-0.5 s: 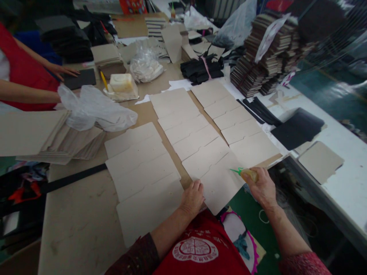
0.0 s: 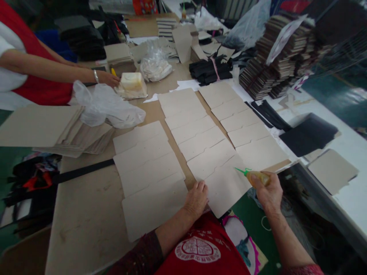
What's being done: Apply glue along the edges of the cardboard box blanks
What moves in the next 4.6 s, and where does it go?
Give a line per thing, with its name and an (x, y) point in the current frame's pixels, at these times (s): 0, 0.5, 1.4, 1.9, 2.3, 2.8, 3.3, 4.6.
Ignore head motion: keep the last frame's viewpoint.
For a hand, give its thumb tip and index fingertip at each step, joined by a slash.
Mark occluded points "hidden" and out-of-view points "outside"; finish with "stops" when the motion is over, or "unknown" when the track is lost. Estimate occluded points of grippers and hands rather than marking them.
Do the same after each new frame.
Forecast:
glue squeeze bottle with green nozzle: (257, 177) (220, 175) (215, 173) (246, 159) (240, 157) (242, 156) (240, 155) (204, 150)
left hand: (208, 200)/(207, 188) (208, 201)/(206, 189) (208, 200)/(206, 190) (209, 199)/(206, 185) (209, 199)/(206, 185) (208, 198)/(207, 185) (209, 199)/(206, 184) (191, 167)/(192, 165)
right hand: (253, 175)/(259, 174) (217, 175)/(221, 171) (213, 174)/(215, 170) (243, 158)/(249, 155) (237, 156)/(241, 154) (239, 155)/(243, 154) (238, 154)/(242, 152) (202, 150)/(203, 147)

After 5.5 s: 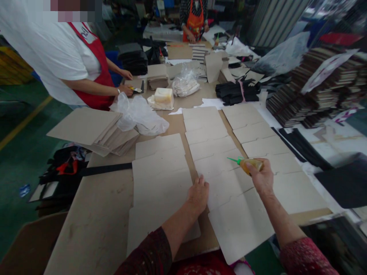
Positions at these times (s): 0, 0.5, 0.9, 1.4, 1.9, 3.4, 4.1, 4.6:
glue squeeze bottle with green nozzle: (250, 165) (251, 165) (250, 164) (251, 166) (257, 162) (241, 146) (239, 146) (239, 144)
left hand: (205, 188)/(206, 186) (205, 187)/(206, 186) (204, 188)/(206, 186) (204, 188)/(206, 186) (204, 191)/(206, 185) (201, 171)/(203, 162) (200, 169)/(202, 165) (200, 170)/(202, 165)
right hand: (247, 163)/(253, 162) (248, 164)/(253, 162) (247, 163)/(251, 161) (248, 165)/(252, 162) (254, 161)/(258, 160) (237, 145)/(241, 143) stops

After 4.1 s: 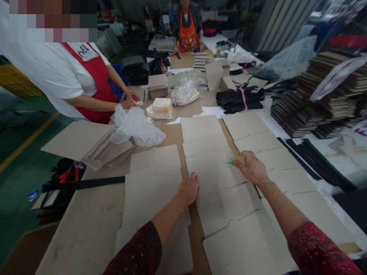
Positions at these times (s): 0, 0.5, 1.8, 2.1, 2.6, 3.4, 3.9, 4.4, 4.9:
glue squeeze bottle with green nozzle: (239, 161) (239, 159) (208, 167) (211, 169) (223, 159) (234, 146) (228, 143) stops
left hand: (196, 186)/(198, 181) (196, 187)/(199, 181) (195, 186)/(196, 181) (195, 186)/(196, 182) (197, 187)/(196, 184) (193, 163)/(197, 161) stops
right hand: (236, 160)/(239, 158) (237, 159)/(240, 156) (205, 167)/(208, 165) (207, 169)/(211, 167) (219, 158)/(226, 155) (230, 145)/(235, 143) (225, 143)/(229, 141) stops

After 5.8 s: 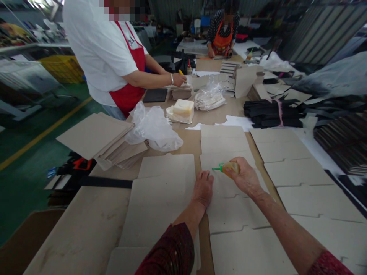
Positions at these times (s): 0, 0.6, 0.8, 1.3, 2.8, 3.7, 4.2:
glue squeeze bottle with green nozzle: (230, 168) (229, 167) (228, 169) (227, 150) (223, 145) (259, 145) (260, 147)
left hand: (211, 181)/(213, 179) (211, 182)/(213, 179) (211, 182)/(213, 179) (211, 182)/(213, 179) (204, 161)/(209, 156) (204, 156)/(209, 154) (206, 156)/(210, 155)
right hand: (226, 167)/(231, 165) (226, 166)/(229, 165) (224, 167)/(227, 166) (224, 150)/(228, 147) (221, 146)/(224, 143) (255, 144)/(260, 143) (255, 146)/(261, 145)

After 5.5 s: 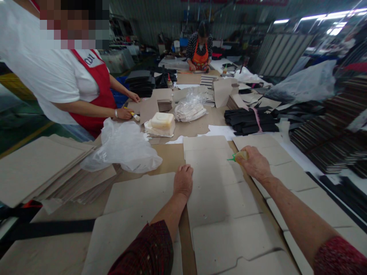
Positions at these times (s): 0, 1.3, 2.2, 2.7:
glue squeeze bottle with green nozzle: (241, 157) (229, 140) (226, 139) (208, 140)
right hand: (238, 156)/(242, 154) (227, 140)/(231, 138) (224, 139)/(229, 136) (205, 140)/(209, 138)

